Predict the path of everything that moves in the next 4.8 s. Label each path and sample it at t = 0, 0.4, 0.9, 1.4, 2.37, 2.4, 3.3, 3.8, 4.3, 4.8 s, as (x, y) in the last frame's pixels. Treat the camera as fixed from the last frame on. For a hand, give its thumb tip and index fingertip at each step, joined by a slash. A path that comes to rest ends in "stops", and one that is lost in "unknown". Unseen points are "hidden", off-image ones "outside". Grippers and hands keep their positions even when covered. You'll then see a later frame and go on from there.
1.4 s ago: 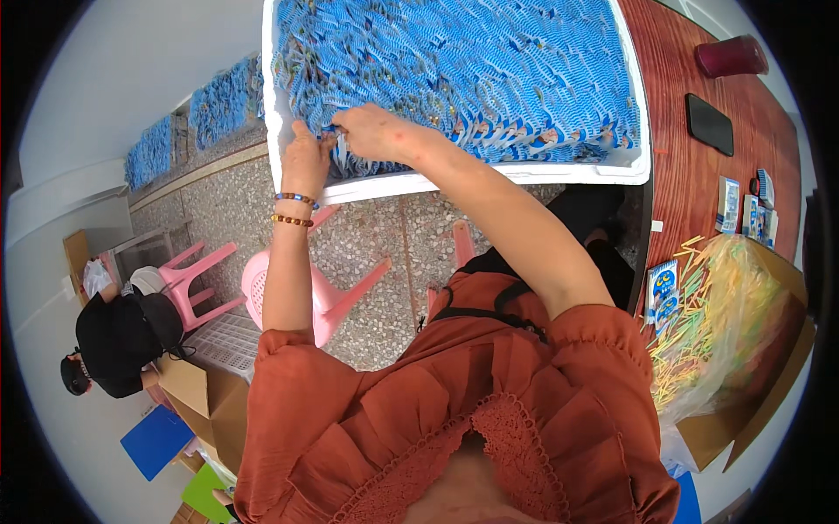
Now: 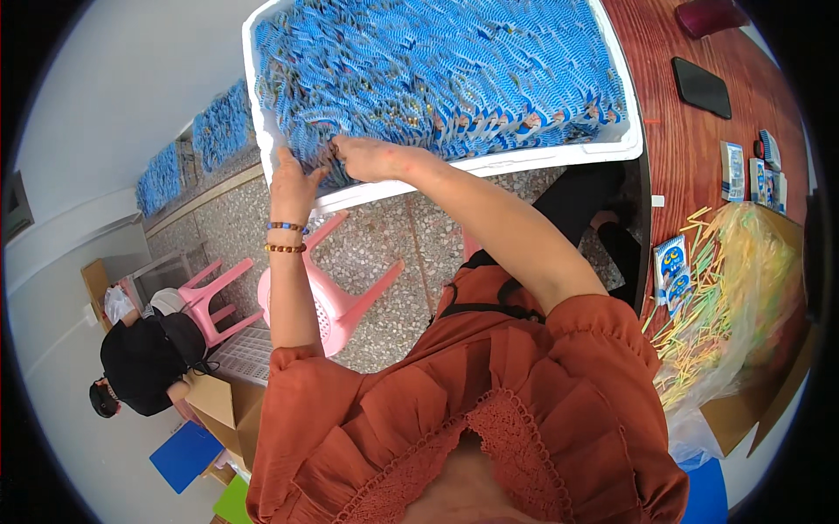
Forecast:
blue and white candy packet: (678, 287) (678, 287) (678, 287) (675, 286) (692, 298) (691, 298) (682, 308) (695, 207) (710, 233) (704, 233)
left hand: (326, 171)/(293, 158) (327, 177)/(286, 158) (325, 141)/(284, 108) (638, 250)/(648, 239) (696, 280)/(696, 275) (696, 282)/(696, 277) (689, 281)/(683, 290) (704, 179)/(690, 177) (718, 209)/(707, 213) (716, 207)/(707, 213)
right hand: (347, 164)/(334, 154) (354, 164)/(336, 145) (451, 161)/(436, 139) (676, 288)/(691, 279) (691, 302)/(689, 300) (690, 302)/(686, 302) (676, 318)/(673, 313) (706, 270)/(700, 285) (702, 249)/(704, 262) (700, 248)/(708, 255)

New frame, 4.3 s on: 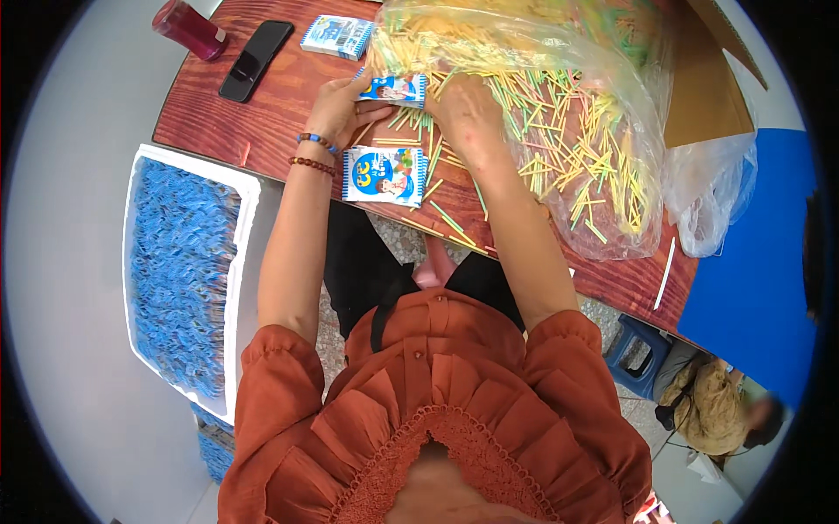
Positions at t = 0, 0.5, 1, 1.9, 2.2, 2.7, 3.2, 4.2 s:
blue and white candy packet: (392, 89) (395, 95) (370, 87) (485, 108) (492, 111) (506, 104) (512, 97) (347, 65)
bunch of colorful candy sticks: hidden hidden (468, 106) (606, 106) (588, 105) hidden hidden hidden
left hand: (371, 69)/(384, 81) (373, 69)/(388, 78) (339, 77)/(360, 84) (445, 89)/(469, 101) (456, 93)/(481, 102) (466, 89)/(492, 88) (470, 83)/(496, 81) (334, 78)/(336, 68)
right hand: (427, 97)/(458, 92) (425, 99)/(448, 84) (459, 98)/(467, 91) (599, 91)/(572, 81) (568, 95)/(540, 76) (554, 88)/(535, 55) (564, 78)/(538, 44) (394, 49)/(385, 61)

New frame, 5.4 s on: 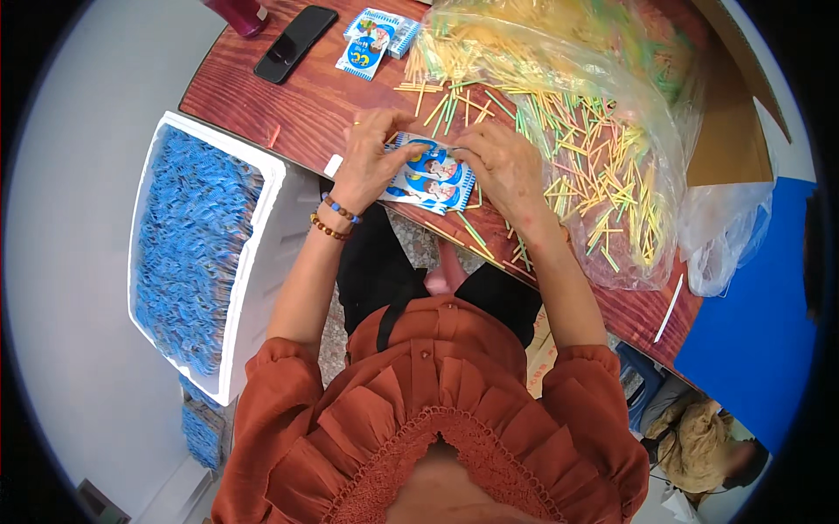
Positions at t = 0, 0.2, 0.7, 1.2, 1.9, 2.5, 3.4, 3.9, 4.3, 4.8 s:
blue and white candy packet: (430, 164) (430, 148) (451, 145) (472, 146) (466, 154) (449, 151) (530, 119) (608, 114) (616, 120) (616, 114)
bunch of colorful candy sticks: hidden hidden hidden hidden hidden hidden hidden (586, 135) (585, 132) (560, 132)
left hand: (424, 151)/(411, 120) (423, 145)/(415, 126) (428, 131)/(430, 128) (418, 126)/(442, 136) (420, 142)/(437, 147) (409, 138)/(427, 145) (476, 107)/(490, 113) (554, 89)/(565, 101) (566, 103)/(582, 113) (562, 91)/(574, 95)
right hand: (464, 146)/(467, 141) (466, 143)/(466, 139) (471, 143)/(464, 137) (547, 144)/(538, 133) (556, 92)/(553, 84) (520, 88)/(535, 72) (583, 126)/(579, 135) (581, 133)/(572, 133) (581, 128)/(572, 139) (559, 142)/(553, 144)

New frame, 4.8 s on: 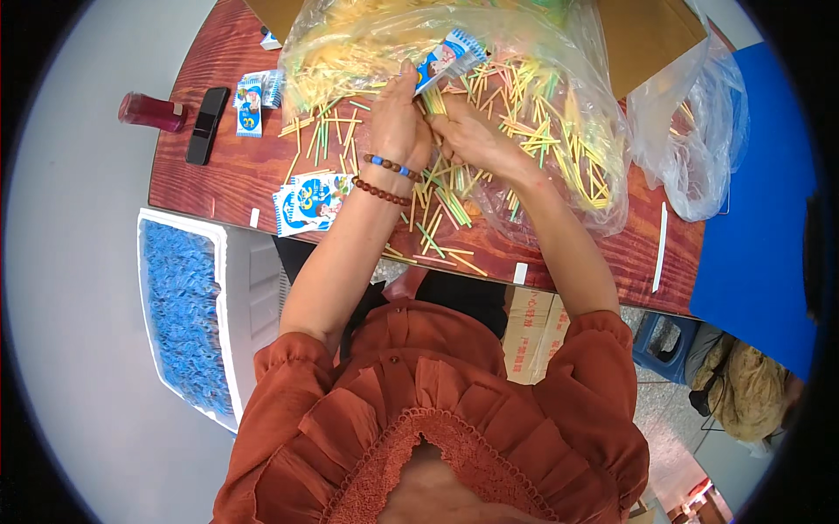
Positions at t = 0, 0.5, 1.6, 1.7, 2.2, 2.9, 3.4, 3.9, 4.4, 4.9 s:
blue and white candy packet: (446, 59) (379, 62) (381, 99) (381, 99) (395, 82) (363, 96) (263, 115) (259, 112) (248, 118) (248, 118)
blue and white candy packet: (321, 198) (321, 198) (321, 198) (321, 198) (321, 198) (321, 198) (321, 198) (318, 198) (312, 173) (325, 174)
bunch of colorful candy sticks: (435, 105) (429, 113) (409, 60) (410, 58) (406, 58) hidden hidden hidden hidden hidden
left hand: (404, 67)/(425, 63) (355, 87)/(382, 76) (343, 104)/(360, 102) (344, 103)/(362, 100) (361, 98)/(385, 91) (347, 105)/(356, 97) (249, 131)/(256, 128) (245, 118)/(238, 121) (317, 170)/(316, 161) (312, 165)/(323, 164)
right hand: (434, 116)/(437, 120) (411, 111)/(394, 114) (384, 62)/(367, 33) (383, 60)/(370, 35) (424, 42)/(407, 31) (366, 82)/(363, 81) (266, 104)/(272, 99) (335, 184)/(345, 166) (339, 164)/(343, 162) (354, 151)/(350, 159)

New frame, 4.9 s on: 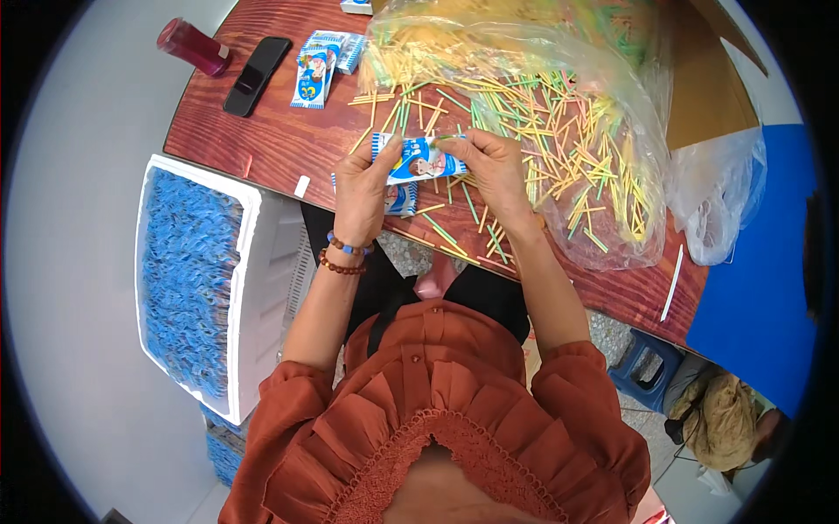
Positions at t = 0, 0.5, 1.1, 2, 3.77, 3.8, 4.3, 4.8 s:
blue and white candy packet: (421, 157) (448, 152) (432, 152) (433, 150) (489, 153) (490, 151) (508, 143) (510, 145)
bunch of colorful candy sticks: hidden hidden hidden (492, 96) (594, 123) (596, 119) (597, 126) (584, 119)
left hand: (396, 143)/(406, 145) (403, 136)/(418, 139) (393, 140)/(409, 143) (395, 141)/(408, 137) (441, 135)/(453, 137) (444, 133)/(458, 136) (459, 129)/(478, 136) (460, 129)/(474, 130)
right hand: (447, 141)/(437, 148) (457, 179)/(450, 165) (499, 96)/(512, 83) (500, 106)/(505, 100) (581, 111)/(578, 103) (589, 106)/(584, 99) (602, 116)/(602, 110) (569, 110)/(567, 106)

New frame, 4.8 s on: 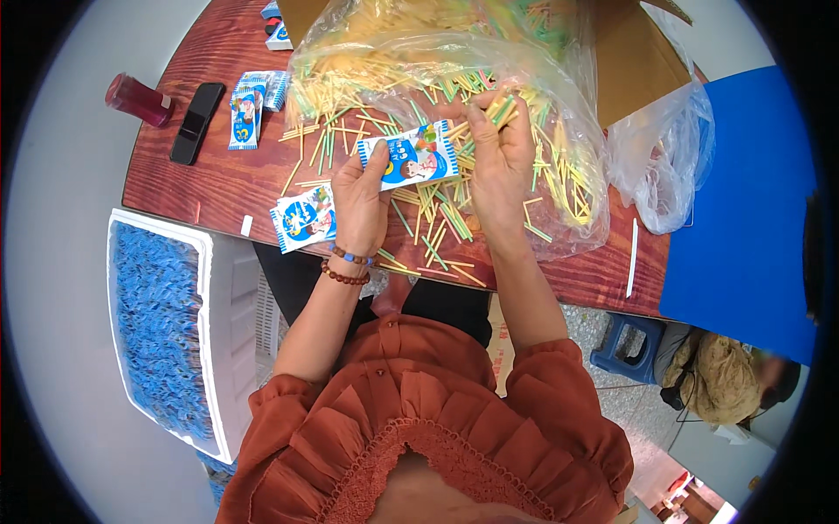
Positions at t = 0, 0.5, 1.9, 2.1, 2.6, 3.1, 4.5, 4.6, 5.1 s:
blue and white candy packet: (410, 156) (409, 155) (444, 136) (449, 134) (446, 126) (441, 112) (245, 116) (245, 117) (239, 120)
blue and white candy packet: (307, 217) (307, 217) (307, 217) (307, 217) (307, 217) (307, 217) (307, 217) (308, 215) (296, 189)
left hand: (380, 147)/(394, 145) (379, 147)/(396, 148) (407, 127)/(431, 128) (415, 125)/(435, 126) (413, 120)/(431, 121) (413, 110)/(431, 104) (244, 134)/(227, 124) (239, 132)/(224, 124) (283, 178)/(278, 163)
right hand: (476, 108)/(474, 105) (505, 114)/(509, 103) (504, 111)/(474, 105) (511, 101)/(478, 90) (511, 99)/(484, 71) (485, 93)/(494, 64) (314, 179)/(321, 167) (329, 200)/(334, 172) (331, 165)/(328, 167)

